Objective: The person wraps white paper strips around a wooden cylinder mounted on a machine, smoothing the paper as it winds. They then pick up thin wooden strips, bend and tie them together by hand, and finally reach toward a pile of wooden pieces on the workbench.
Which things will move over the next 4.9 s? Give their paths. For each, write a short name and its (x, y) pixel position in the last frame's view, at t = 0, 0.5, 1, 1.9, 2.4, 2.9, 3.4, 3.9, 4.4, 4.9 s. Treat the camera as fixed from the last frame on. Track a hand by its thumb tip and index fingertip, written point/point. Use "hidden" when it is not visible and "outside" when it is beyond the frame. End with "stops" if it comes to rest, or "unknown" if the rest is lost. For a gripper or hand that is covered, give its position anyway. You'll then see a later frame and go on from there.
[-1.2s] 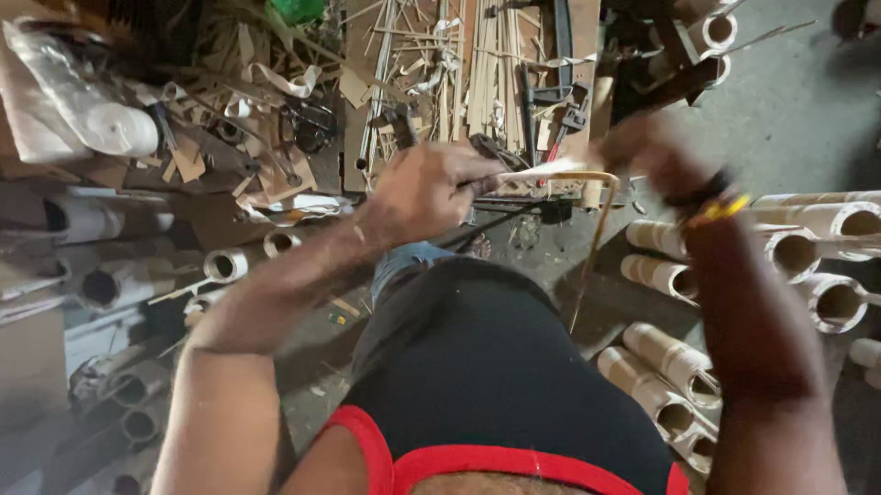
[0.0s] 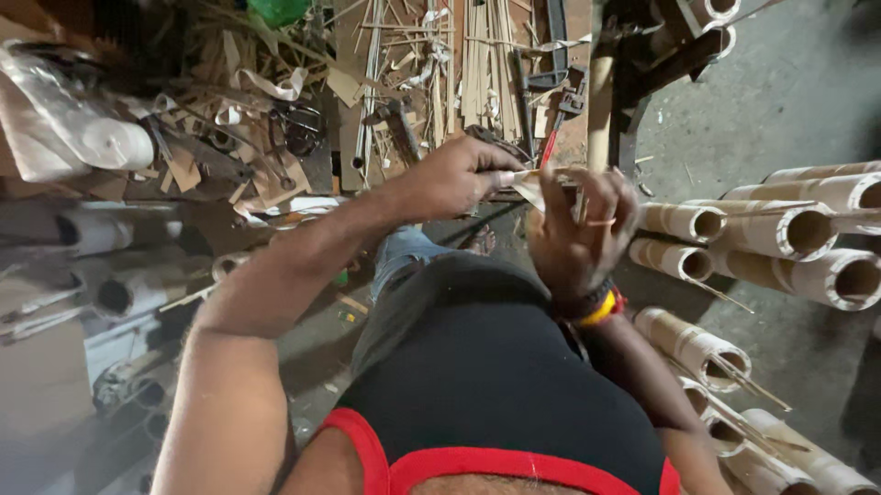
bent thin wooden strip frame: (567, 173) (576, 168) (571, 198) (574, 167) (575, 191) (569, 194) (567, 182) (578, 184) (581, 188) (566, 201)
white paper strip: (531, 191) (550, 200) (541, 212) (552, 200) (552, 169) (548, 213) (548, 198) (563, 196) (567, 176) (549, 209)
left hand: (507, 179)/(523, 175) (499, 180)/(514, 177) (506, 199)/(534, 179) (518, 175)/(523, 183) (498, 207)/(514, 197) (513, 207)/(539, 197) (518, 192)/(541, 186) (518, 196)/(546, 190) (519, 204)/(538, 188) (528, 212)/(546, 200)
right hand: (542, 196)/(550, 164) (613, 227)/(606, 227) (591, 223)/(560, 222) (569, 224)/(560, 209) (561, 160)/(560, 141) (586, 220)/(555, 230) (560, 205)/(562, 188) (597, 200)/(602, 206) (585, 167)/(593, 149) (542, 231)/(545, 195)

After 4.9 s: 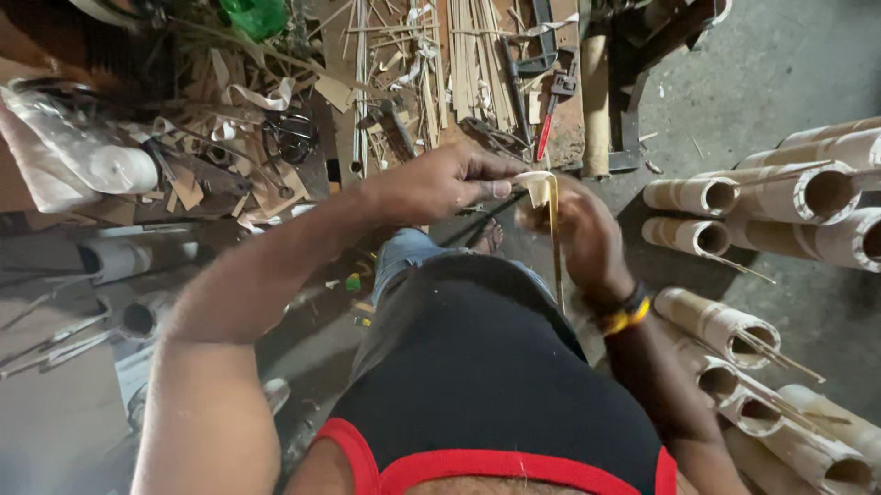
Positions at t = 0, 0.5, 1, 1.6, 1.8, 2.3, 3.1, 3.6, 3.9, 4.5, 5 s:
bent thin wooden strip frame: (552, 179) (558, 175) (570, 187) (555, 210) (547, 196) (548, 174) (559, 181) (555, 166) (550, 155) (573, 175) (600, 128)
white paper strip: (537, 190) (549, 187) (567, 190) (538, 214) (540, 203) (545, 186) (552, 188) (547, 172) (544, 153) (565, 174) (591, 130)
left hand: (513, 193)/(533, 180) (527, 189)/(545, 173) (518, 198)/(536, 183) (516, 215)/(563, 193) (515, 202)/(541, 191) (535, 182)/(548, 166) (529, 177)/(547, 165) (512, 180)/(524, 171) (505, 165)/(515, 161) (519, 181)/(530, 176) (439, 158)/(449, 155)
right hand: (532, 213)/(533, 176) (567, 195)/(566, 169) (590, 187)/(588, 177) (563, 202)/(540, 211) (543, 197)/(520, 193) (553, 188)/(565, 159) (578, 182)/(559, 204) (568, 170)/(549, 188) (593, 175)/(545, 219) (582, 187)/(571, 216) (612, 164)/(593, 183)

